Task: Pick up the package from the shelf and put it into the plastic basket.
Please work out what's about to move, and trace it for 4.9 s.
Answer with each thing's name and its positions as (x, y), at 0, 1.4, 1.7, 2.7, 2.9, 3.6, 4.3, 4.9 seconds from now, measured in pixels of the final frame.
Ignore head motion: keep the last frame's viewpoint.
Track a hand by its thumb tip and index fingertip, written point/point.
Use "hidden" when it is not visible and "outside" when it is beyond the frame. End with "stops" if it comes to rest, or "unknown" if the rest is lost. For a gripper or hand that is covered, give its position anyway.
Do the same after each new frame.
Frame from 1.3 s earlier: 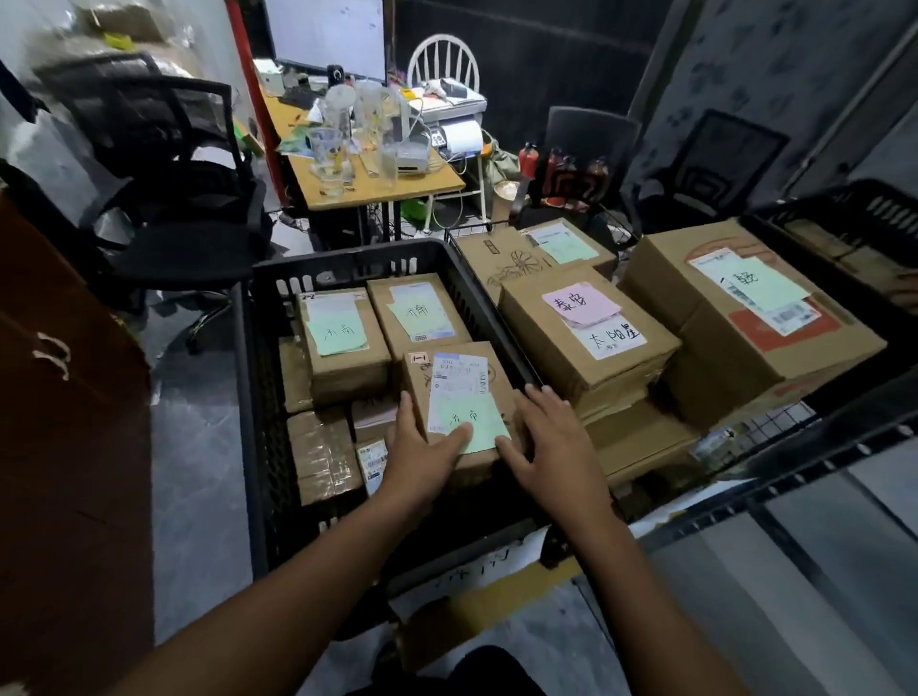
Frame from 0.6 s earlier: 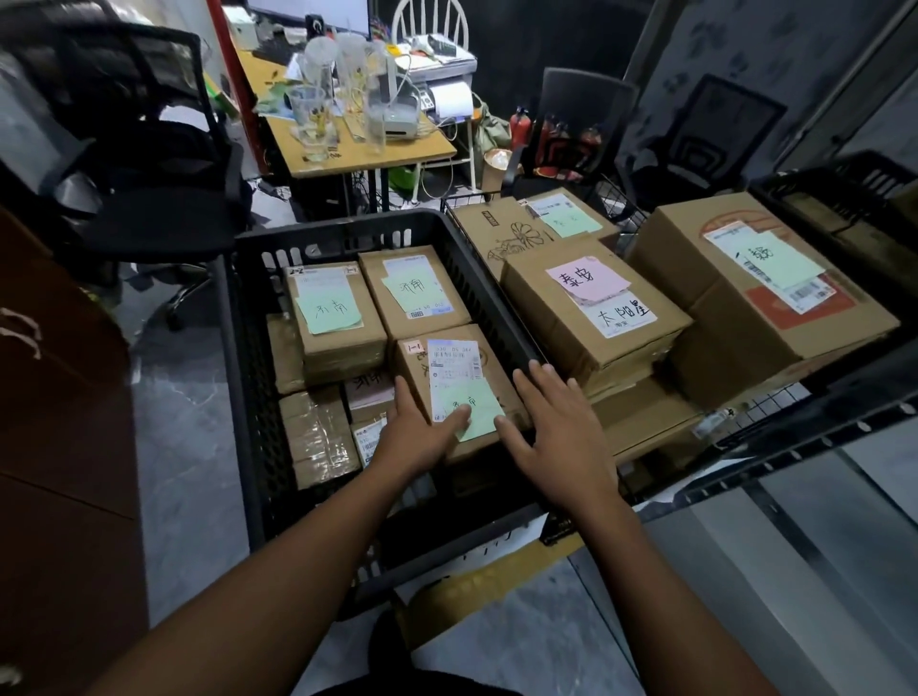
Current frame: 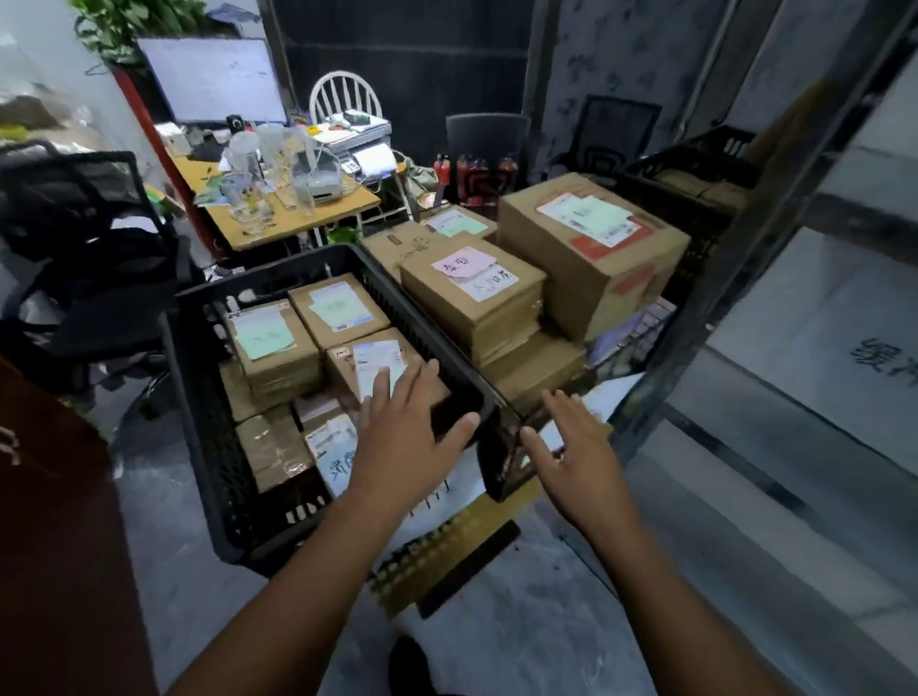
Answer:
left hand: (472, 407)/(432, 355) outside outside outside outside outside outside outside
right hand: (524, 425)/(544, 386) outside unknown

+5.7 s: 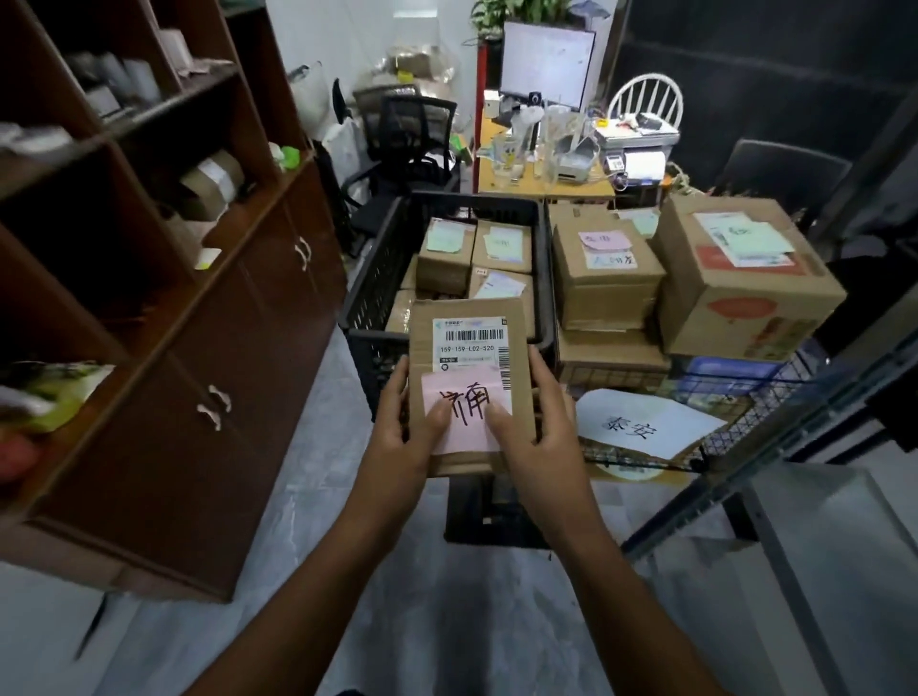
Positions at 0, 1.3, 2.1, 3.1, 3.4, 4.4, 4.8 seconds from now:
small cardboard box with pink note: (470, 383) (433, 265) (436, 282) (427, 290) stops
left hand: (445, 399)/(413, 355) (424, 270)/(404, 249) (423, 288)/(411, 268) (416, 351)/(432, 313) (434, 411)/(458, 362) unknown
right hand: (494, 403)/(531, 344) (452, 287)/(471, 270) (451, 300)/(466, 279) (462, 374)/(503, 355) (473, 431)/(527, 411) unknown

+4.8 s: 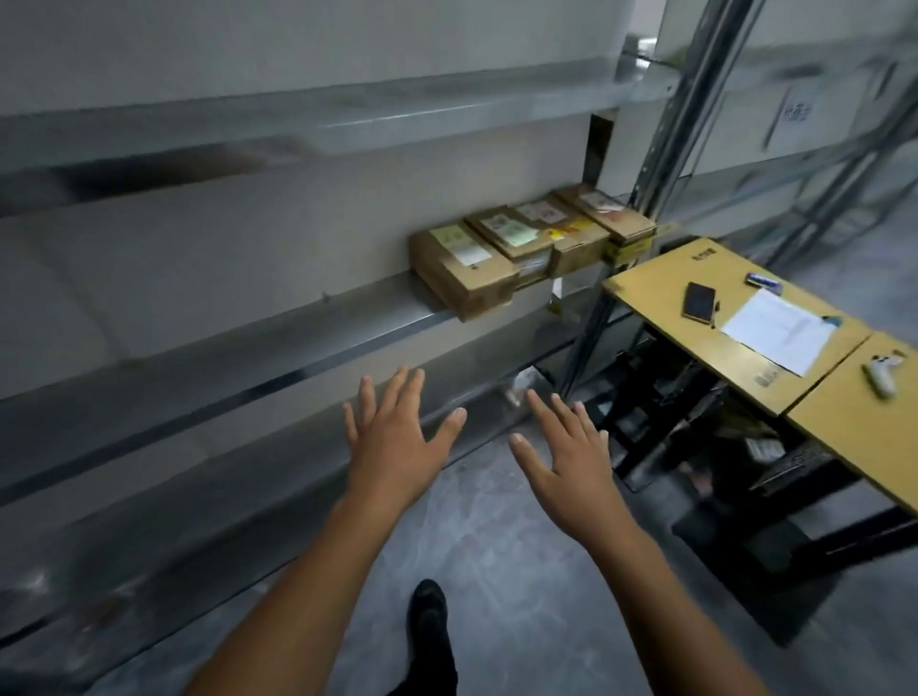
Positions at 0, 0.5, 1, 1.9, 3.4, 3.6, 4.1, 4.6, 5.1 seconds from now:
long cardboard box with yellow note: (463, 267) (463, 267) (463, 267) (457, 265) (110, 635) outside outside hidden hidden
left hand: (459, 405)/(417, 361) (450, 297)/(415, 287) (473, 266)/(437, 266) (458, 263)/(442, 266) (151, 680)/outside outside unknown
right hand: (516, 433)/(529, 386) (499, 297)/(510, 268) (504, 250)/(511, 231) (497, 233)/(482, 234) (188, 597)/(104, 515) outside outside unknown

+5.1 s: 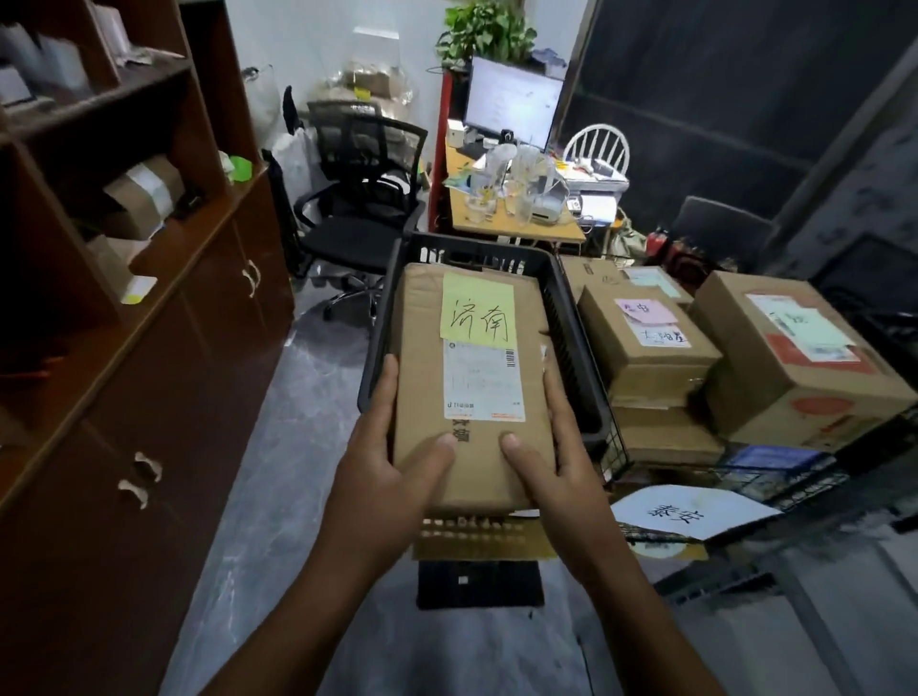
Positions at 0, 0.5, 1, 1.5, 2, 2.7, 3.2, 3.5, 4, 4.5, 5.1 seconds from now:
long cardboard box with yellow note: (475, 385) (490, 332) (506, 284) (526, 275) (519, 280) stops
left hand: (449, 432)/(387, 350) (459, 349)/(427, 289) (492, 283)/(472, 253) (528, 269)/(494, 254) (497, 283)/(488, 255) (552, 442)/(576, 394) outside unknown
right hand: (503, 435)/(551, 364) (515, 352)/(552, 309) (545, 286)/(564, 272) (541, 276)/(550, 271) (527, 300)/(555, 294) (595, 482)/(656, 482) unknown

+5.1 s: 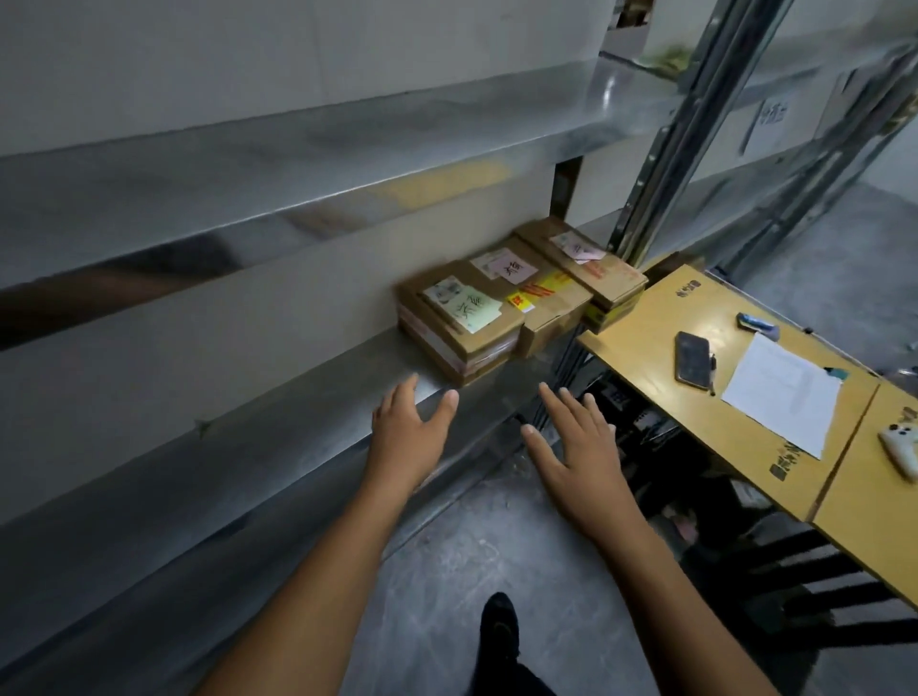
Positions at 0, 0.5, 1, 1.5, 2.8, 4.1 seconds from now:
taped cardboard box with green note and barcode label: (460, 319) (461, 315) (448, 318) (429, 325) outside hidden
left hand: (453, 391)/(416, 370) (476, 306)/(438, 326) (458, 326)/(440, 329) (438, 334)/(412, 330) unknown
right hand: (527, 424)/(541, 379) (535, 327)/(536, 297) (495, 314)/(499, 291) (468, 327)/(471, 315) unknown

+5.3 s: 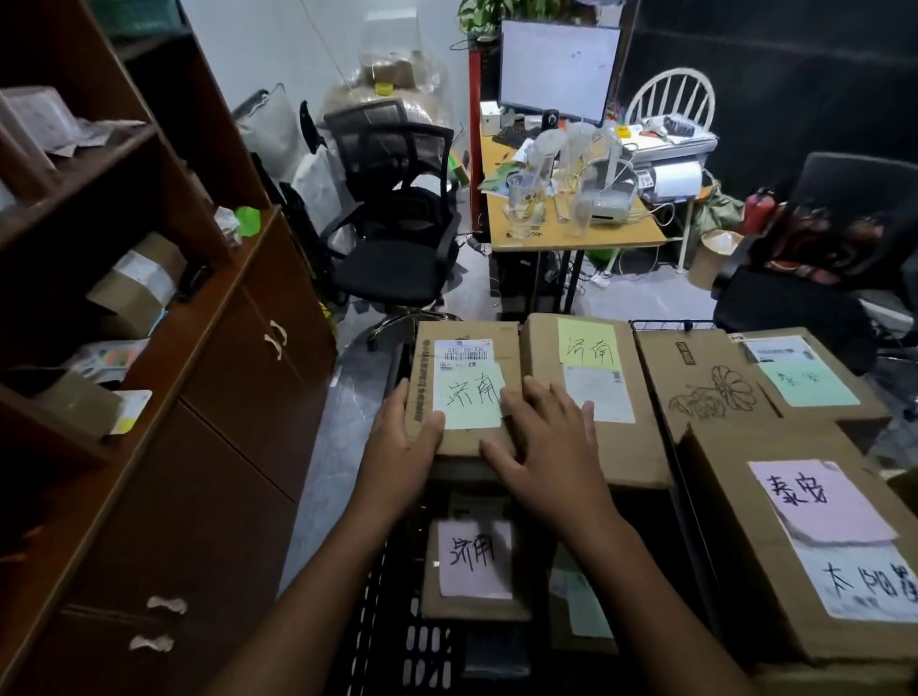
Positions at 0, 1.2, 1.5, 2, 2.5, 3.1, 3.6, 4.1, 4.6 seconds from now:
taped cardboard box with green note and barcode label: (466, 390) (490, 371) (490, 371) hidden hidden hidden hidden hidden hidden
left hand: (439, 411)/(418, 378) outside/(665, 593) unknown
right hand: (485, 431)/(504, 379) outside unknown

